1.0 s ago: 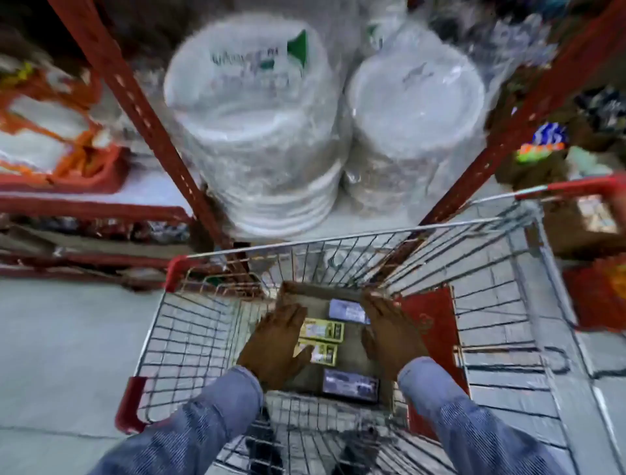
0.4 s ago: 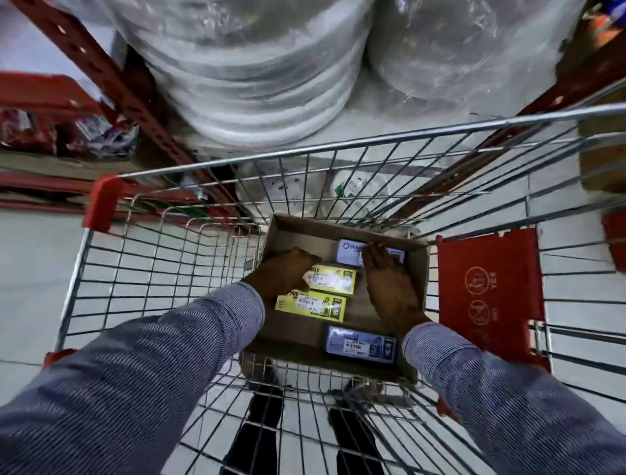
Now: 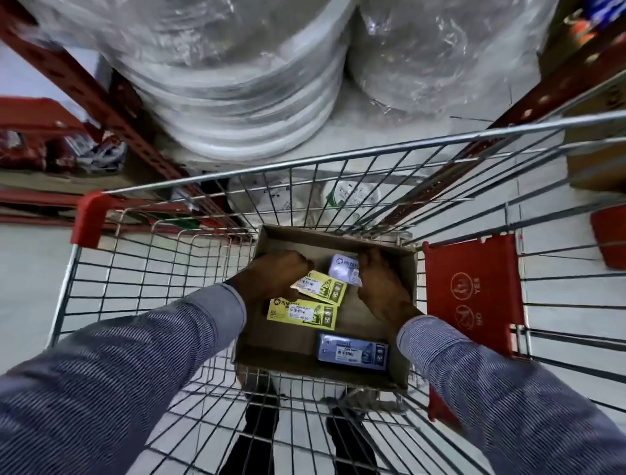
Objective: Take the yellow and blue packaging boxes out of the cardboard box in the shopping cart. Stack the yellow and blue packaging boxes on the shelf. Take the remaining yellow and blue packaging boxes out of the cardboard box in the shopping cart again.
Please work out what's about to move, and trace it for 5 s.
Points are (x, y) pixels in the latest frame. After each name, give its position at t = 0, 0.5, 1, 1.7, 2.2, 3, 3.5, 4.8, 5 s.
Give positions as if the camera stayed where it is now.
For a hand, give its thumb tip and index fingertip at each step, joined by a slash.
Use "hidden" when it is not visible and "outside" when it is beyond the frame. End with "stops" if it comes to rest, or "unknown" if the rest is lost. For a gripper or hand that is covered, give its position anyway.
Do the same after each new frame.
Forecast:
yellow packaging box: (320, 287) (218, 252) hidden hidden hidden hidden hidden hidden hidden
blue packaging box: (348, 270) (398, 194) hidden hidden hidden hidden hidden hidden hidden
yellow packaging box: (302, 313) (302, 313) (302, 313) (302, 313) (302, 313) (302, 313) (302, 313) (310, 302) (303, 270)
blue packaging box: (353, 352) (353, 352) hidden hidden hidden hidden hidden (343, 337) (350, 309)
left hand: (299, 297)/(309, 268) (160, 309)/(210, 206) unknown
right hand: (366, 287)/(364, 254) (413, 262)/(412, 196) unknown

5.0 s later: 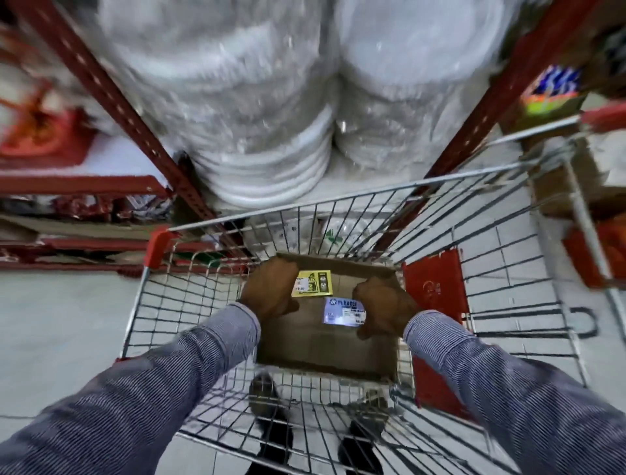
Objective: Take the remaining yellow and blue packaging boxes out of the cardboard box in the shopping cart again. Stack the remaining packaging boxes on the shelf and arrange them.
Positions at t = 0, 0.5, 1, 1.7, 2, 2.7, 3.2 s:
blue packaging box: (346, 311) (382, 76) hidden hidden hidden hidden hidden
left hand: (299, 301)/(295, 275) (78, 47)/outside unknown
right hand: (357, 336)/(357, 302) (426, 161)/(422, 57) unknown

